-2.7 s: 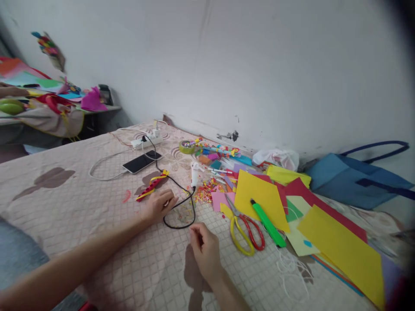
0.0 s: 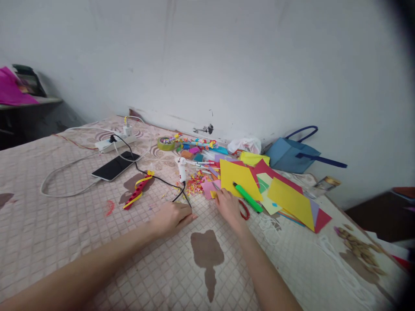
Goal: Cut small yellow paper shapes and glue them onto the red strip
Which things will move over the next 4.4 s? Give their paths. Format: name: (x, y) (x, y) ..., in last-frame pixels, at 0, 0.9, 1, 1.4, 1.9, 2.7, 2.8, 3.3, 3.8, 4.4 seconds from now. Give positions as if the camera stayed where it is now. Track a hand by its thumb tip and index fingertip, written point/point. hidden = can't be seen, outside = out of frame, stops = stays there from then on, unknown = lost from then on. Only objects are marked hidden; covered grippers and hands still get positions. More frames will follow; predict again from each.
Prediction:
small yellow paper piece: (214, 194) (196, 201) (197, 199) (197, 199) (197, 200) (197, 203) (197, 204) (197, 202) (196, 204) (197, 206)
left hand: (195, 216)/(187, 223) (197, 197)/(193, 201) (195, 196)/(194, 195) (198, 202)/(194, 204) (198, 203)/(193, 203) (198, 203)/(194, 197) (199, 204)/(194, 196) (199, 202)/(194, 205) (201, 206)/(196, 209) (201, 205)/(195, 212)
right hand: (218, 199)/(215, 196) (202, 205)/(200, 199) (202, 204)/(200, 201) (201, 204)/(203, 200) (202, 202)/(201, 200) (203, 201)/(202, 208) (201, 203)/(201, 208) (200, 205)/(200, 207) (201, 205)/(202, 211) (205, 202)/(203, 213)

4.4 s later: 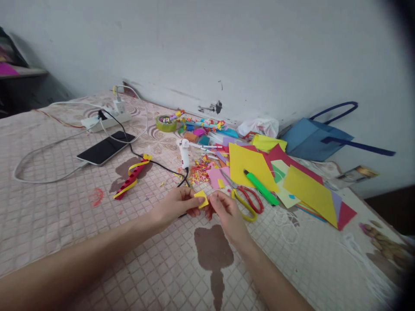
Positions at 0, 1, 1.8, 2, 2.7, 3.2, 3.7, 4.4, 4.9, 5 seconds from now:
scissors with red and yellow handles: (243, 196) (243, 196) (243, 196) (243, 196) (243, 196) (243, 196) (242, 196) (232, 204) (221, 214) (213, 221)
small yellow paper piece: (202, 200) (202, 198) (202, 196) (202, 198) (203, 198) (205, 198) (199, 190) (192, 181) (187, 174) (186, 173)
left hand: (207, 199)/(200, 206) (204, 194)/(200, 203) (207, 202)/(197, 209) (205, 195)/(197, 204) (206, 201)/(201, 200) (206, 196)/(200, 199) (201, 190)/(195, 193) (193, 180)/(189, 184) (188, 174)/(185, 176) (186, 173)/(185, 174)
right hand: (213, 195)/(209, 208) (207, 199)/(209, 209) (207, 199)/(208, 209) (207, 199)/(208, 210) (213, 196)/(208, 205) (207, 202)/(209, 209) (245, 187)/(250, 189) unknown

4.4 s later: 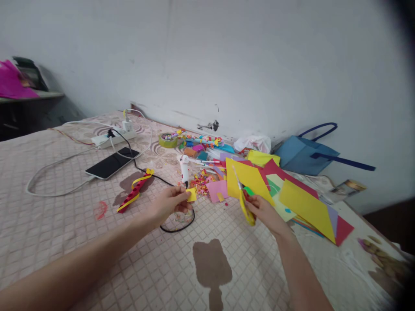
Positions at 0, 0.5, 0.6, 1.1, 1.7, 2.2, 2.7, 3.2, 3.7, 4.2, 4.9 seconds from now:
scissors with red and yellow handles: (229, 217) (218, 225) (211, 233) (204, 240) (205, 238) (205, 239) (205, 240) (204, 241) (203, 240) (202, 242) (233, 202)
small yellow paper piece: (191, 194) (187, 188) (186, 187) (184, 183) (185, 187) (184, 186) (183, 186) (182, 187) (184, 191) (184, 193) (189, 199)
left hand: (193, 193)/(189, 197) (188, 188)/(185, 190) (186, 187)/(185, 188) (182, 183)/(182, 185) (190, 190)/(186, 191) (187, 190)/(185, 191) (186, 191)/(182, 192) (185, 191)/(182, 192) (187, 197)/(184, 197) (187, 199)/(184, 199) (194, 203)/(189, 206)

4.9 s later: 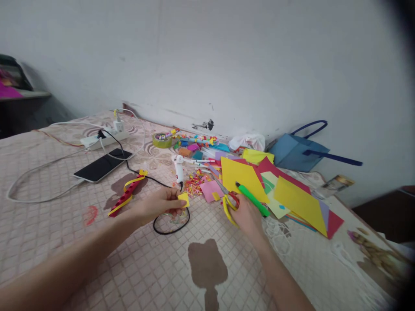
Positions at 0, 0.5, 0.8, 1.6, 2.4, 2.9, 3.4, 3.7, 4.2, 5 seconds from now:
small yellow paper piece: (184, 200) (194, 215) (205, 206) (205, 209) (203, 213) (200, 214) (200, 214) (202, 216) (200, 215) (201, 220)
left hand: (188, 204)/(183, 206) (199, 220)/(193, 222) (192, 206)/(187, 208) (200, 215)/(206, 217) (202, 216)/(204, 219) (203, 215)/(198, 207) (205, 216)/(199, 219) (205, 215)/(198, 220) (205, 218)/(199, 221) (206, 221)/(200, 225)
right hand: (226, 203)/(231, 200) (196, 219)/(198, 223) (208, 208)/(211, 216) (214, 205)/(209, 214) (208, 212)/(208, 218) (207, 212)/(204, 221) (206, 215)/(205, 221) (210, 212)/(206, 222) (207, 215)/(206, 222) (206, 217)/(207, 224)

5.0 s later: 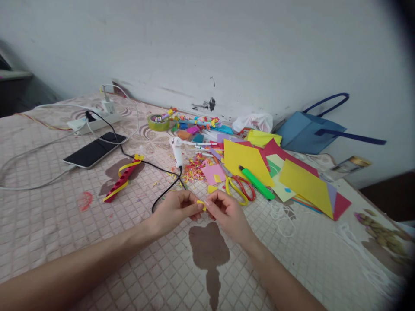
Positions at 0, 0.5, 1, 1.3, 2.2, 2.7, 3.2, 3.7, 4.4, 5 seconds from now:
small yellow paper piece: (202, 205) (199, 203) (203, 200) (199, 204) (193, 227) stops
small yellow paper piece: (212, 189) (212, 189) (212, 189) (212, 189) (200, 195) (204, 206) (200, 208) (201, 206) (199, 202) (202, 202)
left hand: (206, 207)/(200, 210) (207, 210)/(200, 214) (204, 201)/(197, 209) (201, 197)/(195, 209) (198, 198)/(198, 198) (195, 210)/(204, 209) (198, 206)/(202, 205) (202, 207)/(202, 207) (204, 207)/(199, 198) (205, 204)/(200, 207)
right hand: (206, 202)/(207, 209) (206, 203)/(207, 210) (203, 202)/(205, 210) (205, 203)/(207, 213) (204, 196)/(204, 198) (206, 197)/(201, 204) (204, 201)/(207, 208) stops

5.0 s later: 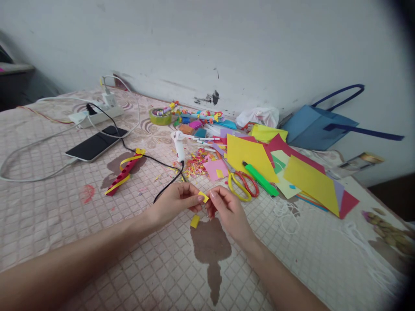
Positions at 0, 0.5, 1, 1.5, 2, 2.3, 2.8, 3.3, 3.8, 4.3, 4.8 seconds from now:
left hand: (207, 199)/(202, 201) (206, 199)/(200, 202) (205, 198)/(198, 203) (206, 199)/(202, 203) (208, 201)/(200, 206) (208, 202)/(200, 207) (209, 208)/(202, 212) (206, 197)/(201, 204) (205, 199)/(201, 203) (205, 199)/(197, 206) (207, 203)/(197, 209)
right hand: (210, 192)/(208, 202) (207, 197)/(207, 203) (209, 194)/(207, 204) (207, 198)/(208, 205) (206, 198)/(208, 206) (208, 197)/(209, 206) (206, 200)/(208, 208) (208, 197)/(210, 206) (206, 200)/(210, 207) (207, 195)/(207, 205) (204, 198)/(206, 206)

